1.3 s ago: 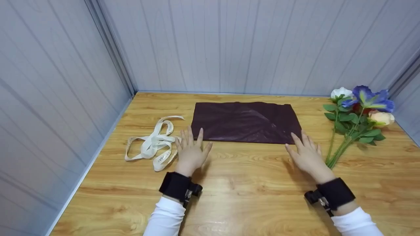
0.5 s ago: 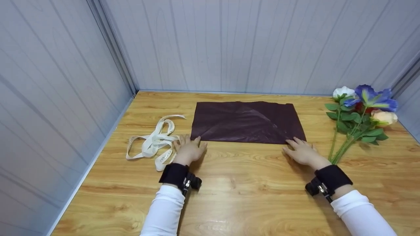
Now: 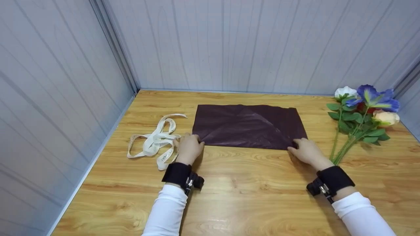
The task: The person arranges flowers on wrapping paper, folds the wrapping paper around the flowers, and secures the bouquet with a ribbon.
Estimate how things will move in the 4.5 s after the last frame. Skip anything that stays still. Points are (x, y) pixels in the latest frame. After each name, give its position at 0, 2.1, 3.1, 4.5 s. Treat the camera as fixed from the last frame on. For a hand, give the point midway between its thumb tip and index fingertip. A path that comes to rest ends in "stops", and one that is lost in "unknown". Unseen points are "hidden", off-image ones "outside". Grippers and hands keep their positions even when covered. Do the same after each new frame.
burgundy wrapping paper: (249, 127) (251, 130) (254, 126) (250, 141)
left hand: (199, 142) (195, 134) (192, 136) (188, 141)

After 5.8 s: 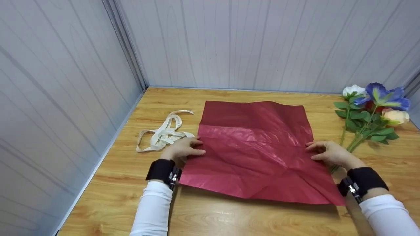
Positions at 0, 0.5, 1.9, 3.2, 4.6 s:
left hand: (202, 146) (203, 154) (204, 155) (201, 147) (221, 154)

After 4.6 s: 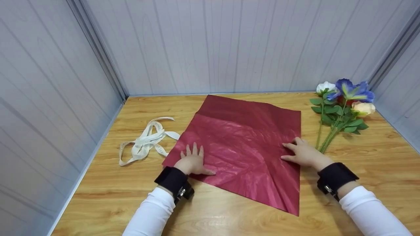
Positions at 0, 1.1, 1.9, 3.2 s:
left hand: (207, 158) (218, 163) (215, 161) (214, 161)
right hand: (280, 150) (271, 156) (270, 158) (264, 162)

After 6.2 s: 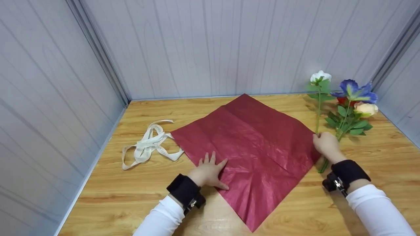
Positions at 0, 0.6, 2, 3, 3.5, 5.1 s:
white rose: (319, 105) (280, 89) (247, 112) stops
right hand: (314, 137) (278, 130) (255, 148) (257, 153) (272, 145) unknown

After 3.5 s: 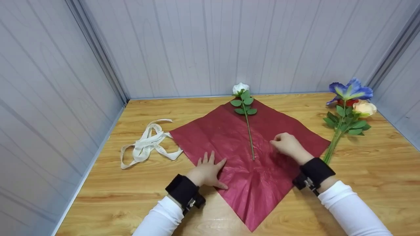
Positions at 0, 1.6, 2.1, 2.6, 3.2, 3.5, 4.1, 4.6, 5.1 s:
blue iris: (344, 109) hidden hidden hidden (273, 90) (253, 98) (244, 111) stops

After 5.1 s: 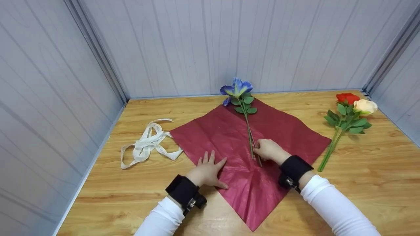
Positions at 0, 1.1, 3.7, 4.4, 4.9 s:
red rose: (342, 121) (342, 121) (331, 108) (281, 94) (258, 111)
right hand: (254, 150) (284, 138) (319, 138) (276, 130) (260, 140)

